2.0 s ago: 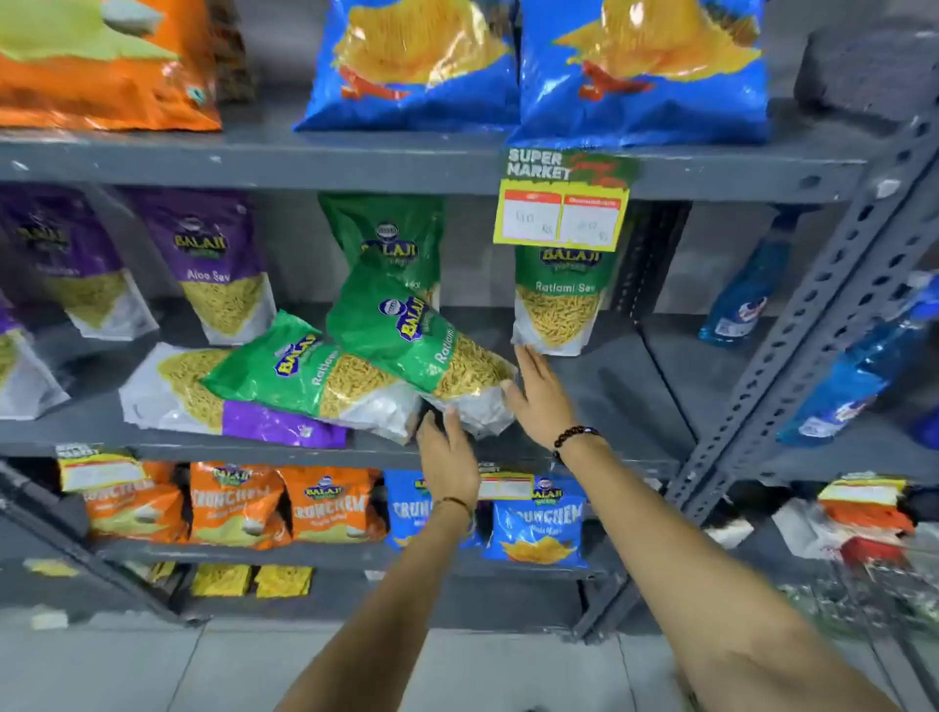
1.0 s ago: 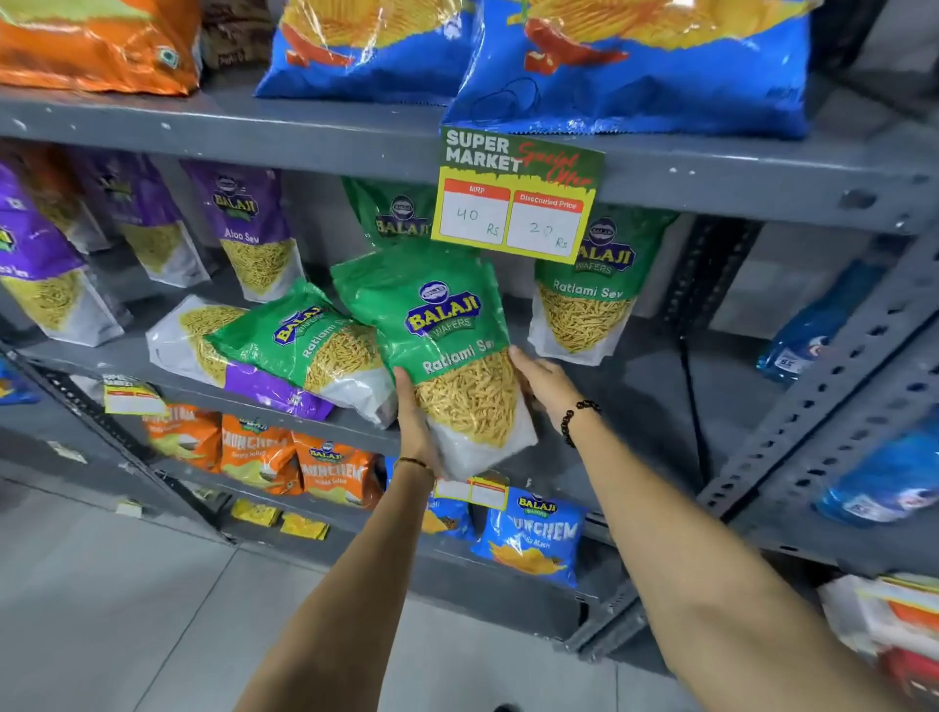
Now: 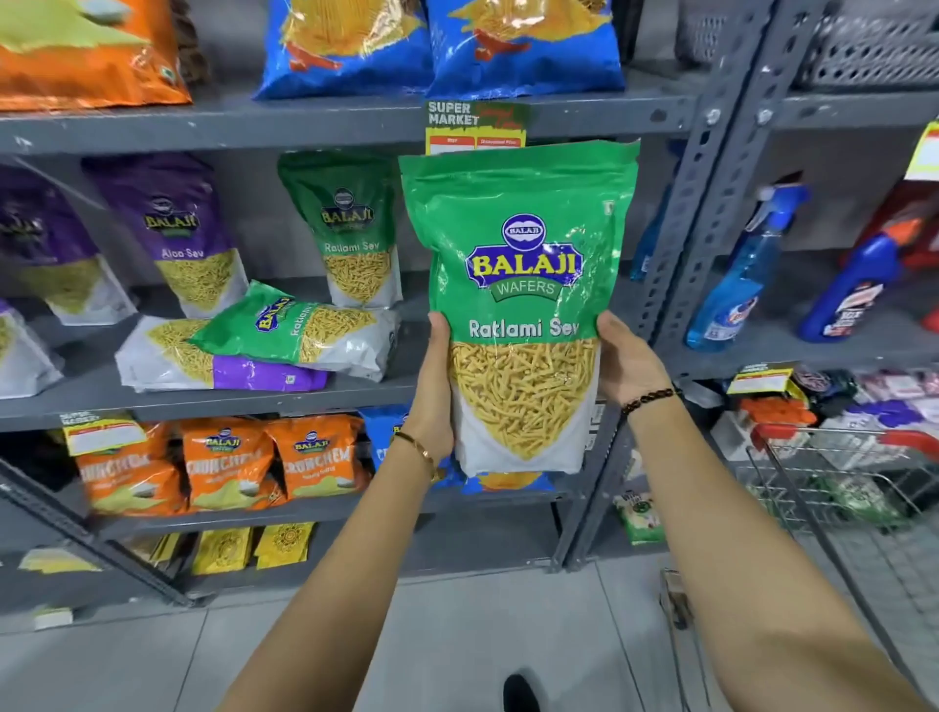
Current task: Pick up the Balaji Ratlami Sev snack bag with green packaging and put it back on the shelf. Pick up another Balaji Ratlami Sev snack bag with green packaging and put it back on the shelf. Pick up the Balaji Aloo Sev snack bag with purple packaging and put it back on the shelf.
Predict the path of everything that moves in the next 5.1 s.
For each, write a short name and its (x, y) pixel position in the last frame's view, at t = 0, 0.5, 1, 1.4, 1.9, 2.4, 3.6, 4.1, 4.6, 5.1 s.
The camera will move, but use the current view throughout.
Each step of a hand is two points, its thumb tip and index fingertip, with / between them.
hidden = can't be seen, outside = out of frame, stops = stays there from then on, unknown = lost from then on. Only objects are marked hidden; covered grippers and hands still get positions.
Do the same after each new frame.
green Balaji Ratlami Sev bag: (522, 311) (526, 284) (520, 269) stops
green Balaji Ratlami Sev bag: (301, 332) (301, 332) (301, 332) (301, 332) (292, 330) (308, 332) (244, 302) (283, 294) (369, 276) (365, 272)
purple Balaji Aloo Sev bag: (205, 363) (205, 363) (205, 363) (205, 363) (205, 363) (205, 363) (205, 363) (205, 363) (205, 363) (230, 349)
left hand: (442, 317)/(490, 315) (480, 289)/(504, 291) (474, 275)/(487, 274) (427, 295)/(445, 315) (307, 345)/(333, 370) (277, 329)/(312, 343) (198, 297)/(236, 318) (236, 283)/(268, 310) (314, 274)/(331, 283) (232, 289)/(232, 299)
right hand: (600, 324)/(566, 308) (571, 285)/(568, 281) (560, 268)/(556, 262) (556, 303)/(564, 303) (388, 325)/(395, 318) (342, 298)/(357, 312) (285, 321)/(302, 322) (331, 312)/(353, 310) (419, 294)/(414, 290) (414, 313)/(425, 316)

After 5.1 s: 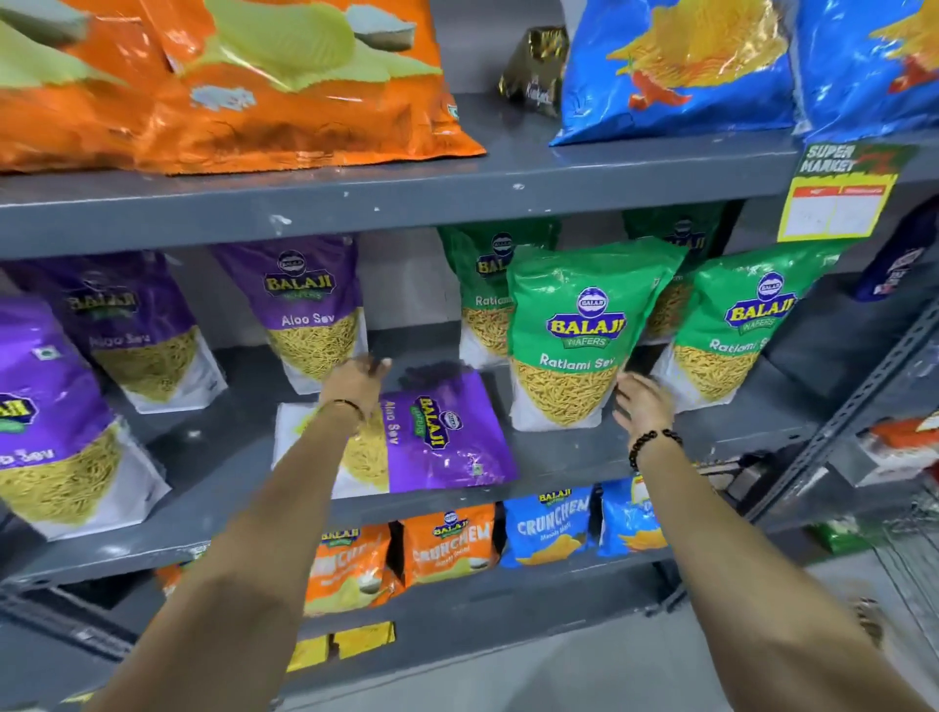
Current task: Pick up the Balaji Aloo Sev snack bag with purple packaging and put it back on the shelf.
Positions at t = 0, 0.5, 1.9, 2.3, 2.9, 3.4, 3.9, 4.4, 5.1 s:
purple Balaji Aloo Sev bag: (399, 437) (370, 456) (221, 441) (270, 404) (301, 381) (298, 381) (285, 385) stops
left hand: (387, 361)/(374, 370) (322, 436)/(312, 438) (204, 524)/(280, 454) (274, 472)/(299, 430) (306, 493)/(291, 455) (305, 476)/(284, 458) (294, 480)/(274, 464) (292, 482)/(276, 461) (269, 496)/(252, 471)
right hand: (617, 377)/(616, 376) (484, 463)/(483, 463) (378, 423)/(373, 397) (369, 398)/(396, 393) (358, 461)/(364, 415) (340, 478)/(354, 430) (321, 481)/(354, 432) stops

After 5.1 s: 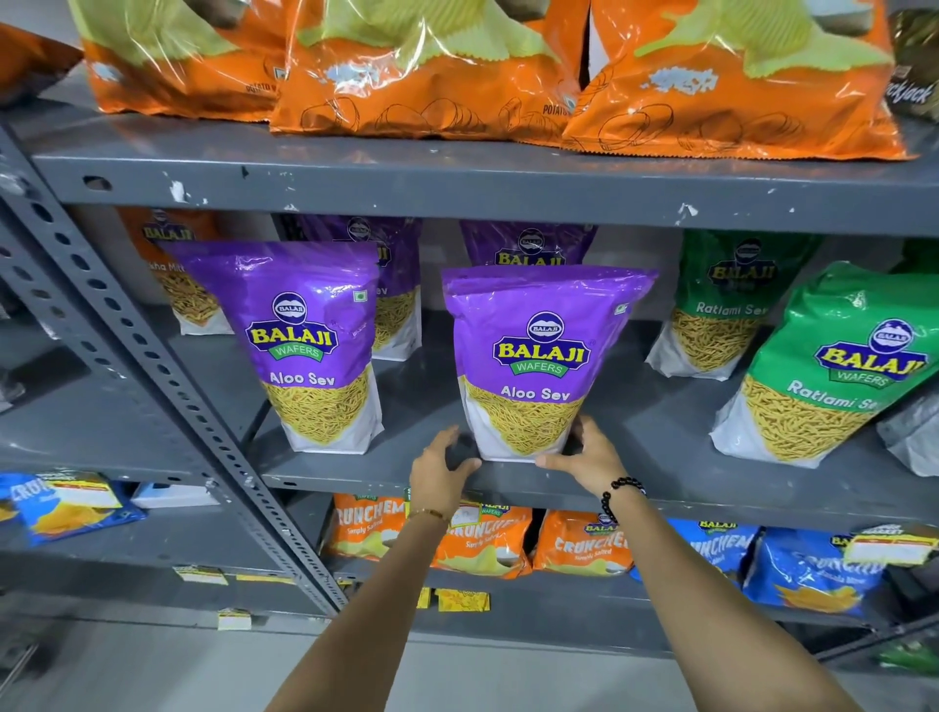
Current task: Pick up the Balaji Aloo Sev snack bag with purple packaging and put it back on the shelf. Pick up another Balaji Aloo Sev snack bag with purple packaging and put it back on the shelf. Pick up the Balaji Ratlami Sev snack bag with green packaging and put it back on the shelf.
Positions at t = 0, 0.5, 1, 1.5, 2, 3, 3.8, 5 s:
purple Balaji Aloo Sev bag: (298, 346) (298, 346) (304, 346) (316, 344) (313, 346) (381, 358) stops
left hand: (477, 459)/(459, 430) (337, 461)/(286, 448) (323, 440)/(290, 425) (327, 439)/(304, 411) (328, 441)/(300, 414) (704, 479)/(665, 448) (742, 450)/(702, 431) (750, 463)/(707, 437)
right hand: (532, 460)/(559, 417) (510, 491)/(559, 464) (338, 444)/(391, 397) (352, 440)/(381, 414) (351, 440)/(382, 410) (790, 484)/(827, 473) (778, 451)/(782, 425) (779, 469)/(779, 445)

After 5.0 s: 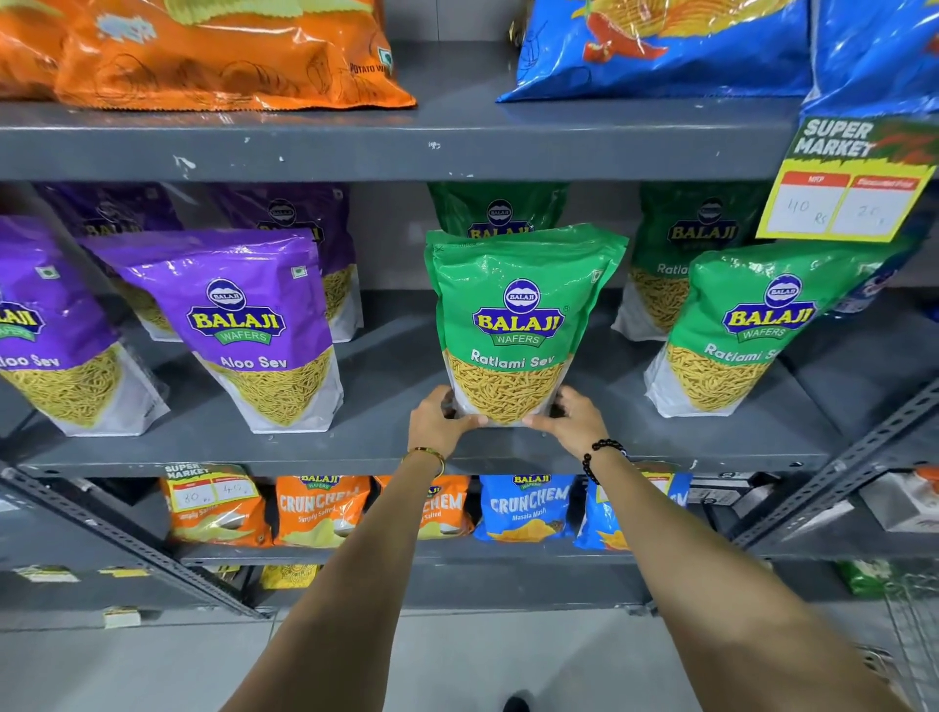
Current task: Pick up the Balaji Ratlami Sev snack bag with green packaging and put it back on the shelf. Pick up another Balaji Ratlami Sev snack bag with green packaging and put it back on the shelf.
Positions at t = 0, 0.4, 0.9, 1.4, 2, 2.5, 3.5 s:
left hand: (487, 416)/(463, 395) (488, 416)/(462, 395) (479, 431)/(449, 401) (536, 441)/(510, 432) (689, 414)/(639, 381) (687, 418)/(649, 387) (700, 413)/(660, 394)
right hand: (520, 420)/(535, 398) (520, 420)/(536, 397) (532, 437)/(551, 395) (660, 441)/(690, 424) (720, 411)/(747, 371) (725, 419)/(736, 386) (725, 421)/(730, 373)

